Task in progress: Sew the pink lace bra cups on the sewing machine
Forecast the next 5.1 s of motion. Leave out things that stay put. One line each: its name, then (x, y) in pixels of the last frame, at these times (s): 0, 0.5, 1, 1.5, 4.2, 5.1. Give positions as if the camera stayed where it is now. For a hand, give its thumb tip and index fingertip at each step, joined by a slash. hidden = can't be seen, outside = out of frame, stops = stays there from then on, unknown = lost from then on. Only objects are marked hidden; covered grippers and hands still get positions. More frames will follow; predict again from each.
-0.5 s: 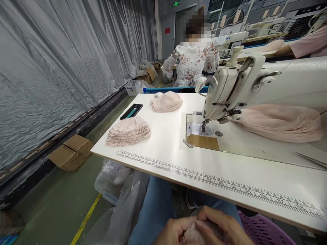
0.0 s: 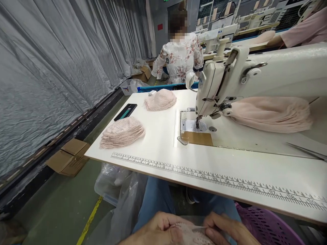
pink lace bra cup with sheer mesh lining: (192, 235) (193, 243) (187, 243) outside outside outside
left hand: (185, 235)/(197, 233) outside/(194, 244) outside/(187, 243) outside outside outside

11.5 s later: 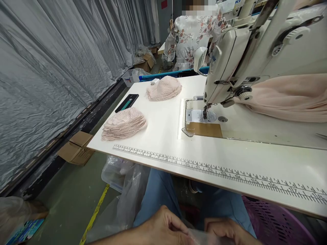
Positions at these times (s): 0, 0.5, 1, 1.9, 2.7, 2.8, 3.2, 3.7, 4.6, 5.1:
pink lace bra cup with sheer mesh lining: (203, 239) (201, 238) (197, 240) outside outside outside outside outside outside outside
left hand: outside (197, 239)/(193, 243) outside outside outside outside outside outside outside outside

